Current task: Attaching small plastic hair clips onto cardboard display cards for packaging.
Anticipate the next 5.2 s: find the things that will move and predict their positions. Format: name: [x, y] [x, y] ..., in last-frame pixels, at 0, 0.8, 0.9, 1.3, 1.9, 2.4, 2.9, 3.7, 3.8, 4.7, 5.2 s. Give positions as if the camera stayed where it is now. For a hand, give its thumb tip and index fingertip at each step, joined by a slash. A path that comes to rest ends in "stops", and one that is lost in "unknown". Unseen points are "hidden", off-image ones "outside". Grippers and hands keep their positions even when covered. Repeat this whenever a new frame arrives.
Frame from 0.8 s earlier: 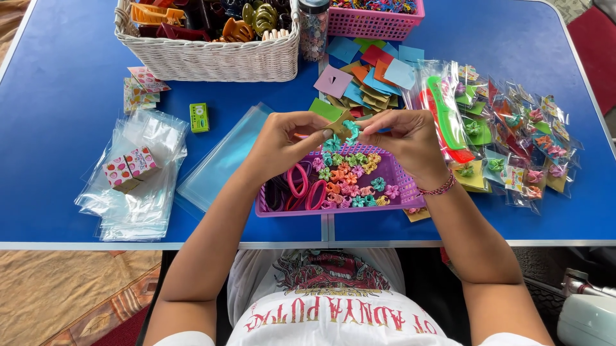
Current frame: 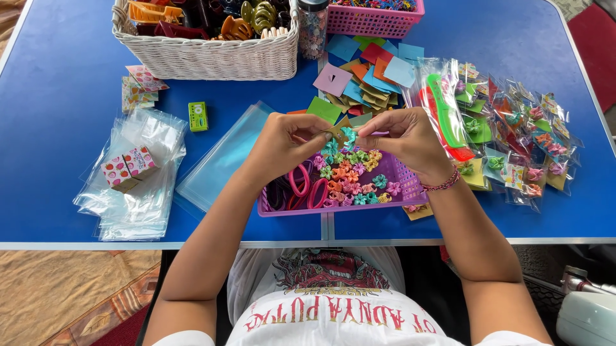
gold display card with two teal flower clips: [339, 136] [334, 131] [333, 132] [333, 132] [332, 133] [336, 124] [332, 130] [328, 127] [329, 128] [341, 122] [338, 122]
left hand: [327, 136]/[337, 131] [331, 141]/[333, 127] [332, 142]/[336, 127] [333, 140]/[336, 127] [331, 136]/[334, 124] [333, 131]/[343, 113] [330, 132]/[339, 121] [331, 126]/[336, 114] [332, 128]/[335, 115] [328, 135]/[329, 104] [334, 138]/[332, 108]
right hand: [359, 145]/[362, 133] [356, 140]/[358, 128] [356, 142]/[358, 129] [358, 142]/[359, 130] [355, 148]/[353, 132] [360, 133]/[359, 118] [353, 143]/[350, 126] [350, 139]/[347, 123] [358, 129]/[353, 120] [364, 122]/[363, 114] [359, 130]/[359, 117]

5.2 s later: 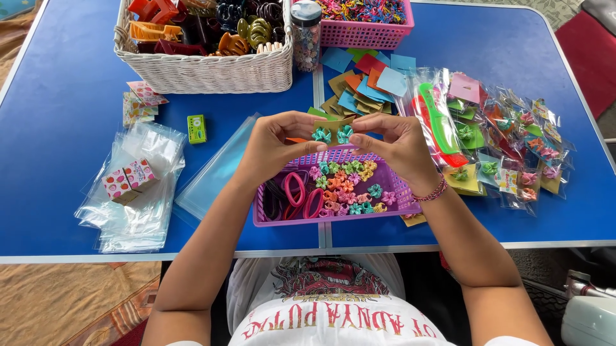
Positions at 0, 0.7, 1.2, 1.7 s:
gold display card with two teal flower clips: [333, 132] [398, 127] [459, 179] [440, 179]
left hand: [328, 147]/[326, 118] [332, 151]/[331, 126] [314, 127]/[315, 119] [313, 123]/[315, 116]
right hand: [353, 139]/[353, 127] [420, 127]/[421, 112] [476, 172]/[481, 169] [457, 170]/[460, 175]

